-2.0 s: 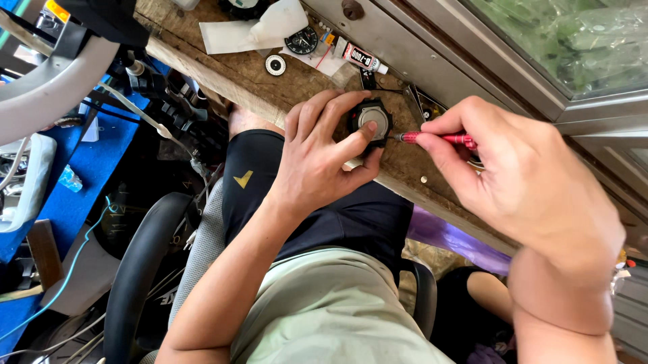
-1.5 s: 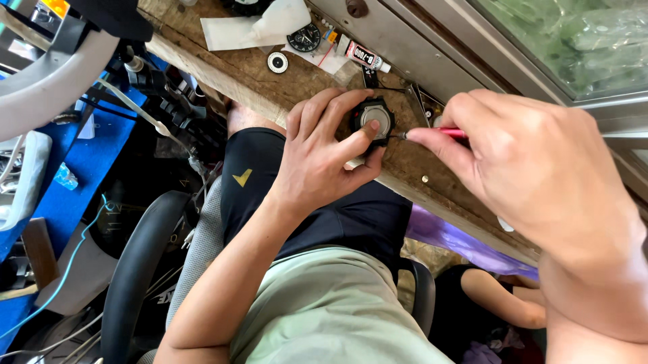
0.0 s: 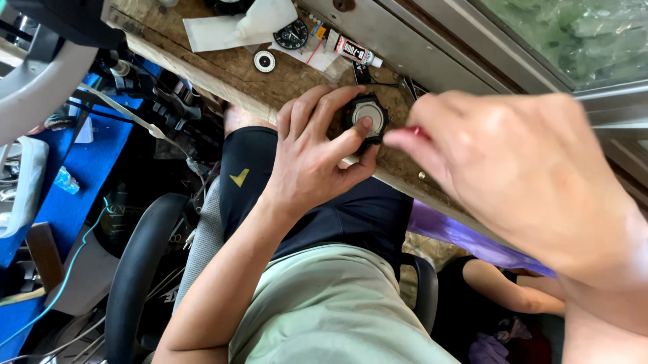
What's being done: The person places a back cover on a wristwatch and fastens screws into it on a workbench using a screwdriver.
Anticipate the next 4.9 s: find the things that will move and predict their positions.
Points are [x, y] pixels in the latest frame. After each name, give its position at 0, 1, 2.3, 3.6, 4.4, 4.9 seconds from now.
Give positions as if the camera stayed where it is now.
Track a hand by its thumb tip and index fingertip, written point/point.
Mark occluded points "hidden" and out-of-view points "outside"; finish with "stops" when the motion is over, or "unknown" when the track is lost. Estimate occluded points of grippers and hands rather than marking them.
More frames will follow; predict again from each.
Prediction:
red precision screwdriver: [413, 131] [419, 130] [417, 127] [393, 149] [389, 153] [393, 156]
left hand: [372, 138]/[365, 128] [372, 136]/[366, 129] [375, 154]/[358, 115] [363, 142]/[360, 120] stops
right hand: [392, 134]/[446, 141] [392, 135]/[458, 150] [407, 131]/[401, 116] [376, 130]/[379, 126] stops

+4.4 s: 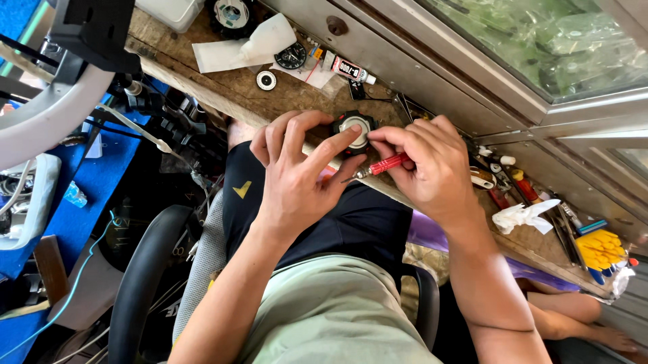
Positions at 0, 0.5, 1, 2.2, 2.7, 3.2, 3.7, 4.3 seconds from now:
red precision screwdriver: [387, 164] [391, 167] [401, 157] [437, 135] [435, 134] [428, 133] [411, 135] [391, 138]
left hand: [362, 151]/[357, 132] [362, 151]/[357, 134] [362, 152]/[358, 134] [362, 150]/[371, 134] stops
right hand: [376, 141]/[373, 136] [376, 145]/[373, 139] [386, 150]/[385, 132] [436, 134]/[439, 129] [432, 133]/[436, 128] [413, 133]/[429, 129] [404, 143]/[417, 135] [392, 143]/[414, 139]

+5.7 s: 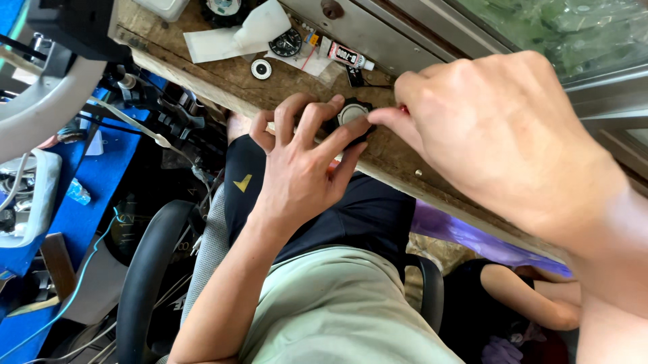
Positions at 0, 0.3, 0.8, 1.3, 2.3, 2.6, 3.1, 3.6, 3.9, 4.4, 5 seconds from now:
red precision screwdriver: [402, 108] [401, 109] [396, 117] [400, 117] [416, 90] [411, 90] [404, 89] [391, 95] [377, 102] [374, 107] [373, 109]
left hand: [361, 138]/[364, 122] [361, 140]/[364, 123] [364, 139]/[368, 123] [364, 139]/[368, 124] [352, 145]/[348, 101] [348, 141]/[344, 107] [349, 142]/[345, 115] [354, 137]/[347, 119] stops
right hand: [375, 118]/[438, 126] [376, 115]/[434, 125] [385, 125]/[426, 126] [399, 127]/[416, 120] [398, 116]/[393, 96] [388, 109]/[390, 97] [385, 109]/[386, 102] [374, 128]/[375, 116] [361, 128]/[360, 118] stops

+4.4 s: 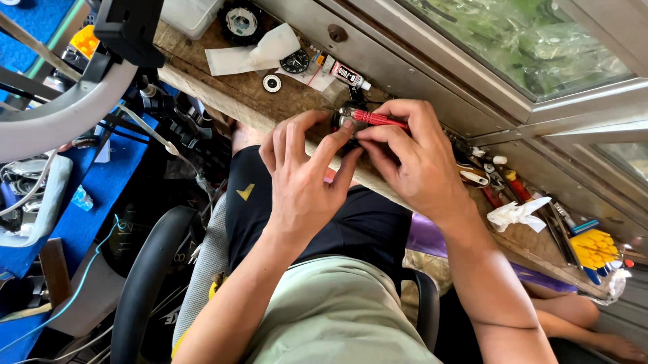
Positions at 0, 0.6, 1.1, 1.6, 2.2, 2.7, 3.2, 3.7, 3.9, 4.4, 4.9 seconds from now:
red precision screwdriver: [377, 119] [376, 122] [375, 124] [377, 126] [379, 122] [376, 123] [372, 109] [369, 110] [368, 110] [367, 109] [370, 104]

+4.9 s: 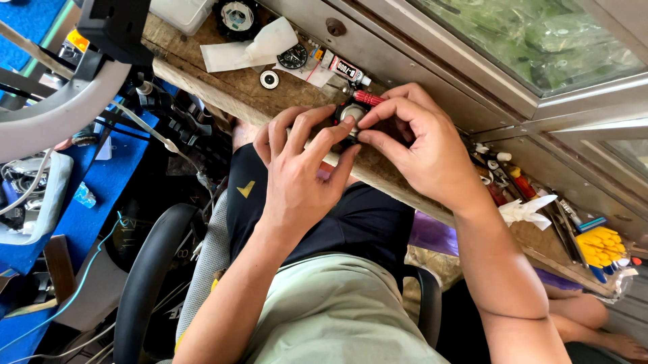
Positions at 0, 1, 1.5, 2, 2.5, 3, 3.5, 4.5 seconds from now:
red precision screwdriver: [370, 99] [420, 149] [416, 147] [412, 145] [392, 134] [388, 124] [383, 127] [393, 117]
right hand: [363, 131]/[362, 126] [429, 150]/[422, 141] [421, 147]/[417, 138] [417, 144]/[412, 135] [396, 134]/[398, 129] [368, 134]/[418, 140] [380, 136]/[416, 134] [370, 127]/[429, 129]

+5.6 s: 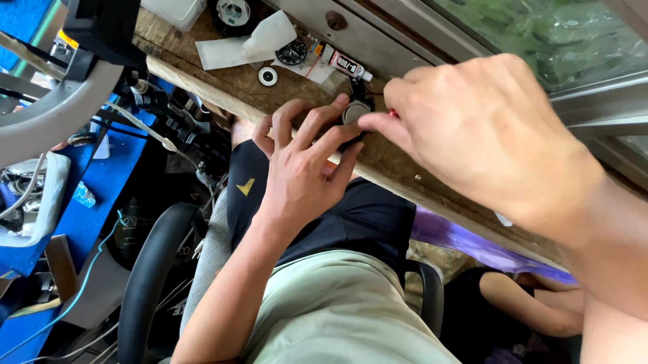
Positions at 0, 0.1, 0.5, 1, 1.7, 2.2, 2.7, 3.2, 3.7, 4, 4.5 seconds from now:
black and red digital watch: [356, 115] [356, 116] [359, 114] [351, 112] [389, 120] [411, 132] [403, 141] [407, 135] hidden hidden hidden
red precision screwdriver: [393, 113] [397, 114] [452, 101] [450, 119] [496, 143] [583, 157] stops
left hand: [358, 139]/[355, 135] [356, 140]/[359, 131] [370, 147]/[363, 124] [318, 112]/[338, 120] [354, 132]/[363, 120] [390, 151]/[387, 115] [390, 163]/[386, 135] [398, 162]/[390, 125] unknown
right hand: [369, 121]/[421, 122] [370, 126]/[410, 119] [407, 115]/[425, 96] [419, 125]/[422, 113] [420, 133]/[429, 116] [402, 169]/[444, 119] [395, 177]/[430, 124] [395, 176]/[433, 120] [419, 146]/[428, 123] [423, 144]/[422, 128] [435, 151]/[432, 141]

